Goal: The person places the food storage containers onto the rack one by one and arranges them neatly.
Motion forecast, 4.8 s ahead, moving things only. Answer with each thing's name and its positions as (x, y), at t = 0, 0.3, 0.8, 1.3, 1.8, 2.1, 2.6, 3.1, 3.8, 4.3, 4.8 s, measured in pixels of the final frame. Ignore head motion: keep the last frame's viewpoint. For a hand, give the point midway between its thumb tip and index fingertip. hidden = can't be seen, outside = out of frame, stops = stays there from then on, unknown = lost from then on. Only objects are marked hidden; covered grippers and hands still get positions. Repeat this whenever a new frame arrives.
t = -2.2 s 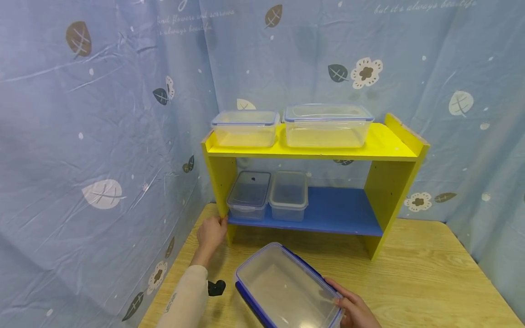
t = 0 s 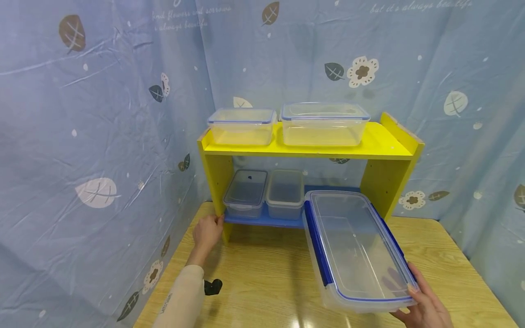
large clear food container with blue lid clips: (358, 251) (358, 245) (355, 230) (346, 220) (345, 214) (345, 212) (346, 210) (345, 206) (343, 201) (344, 199) hidden
right hand: (412, 271) (411, 268) (399, 255) (388, 238) (384, 228) (382, 227) (337, 248) (335, 241) (334, 230) (335, 226) unknown

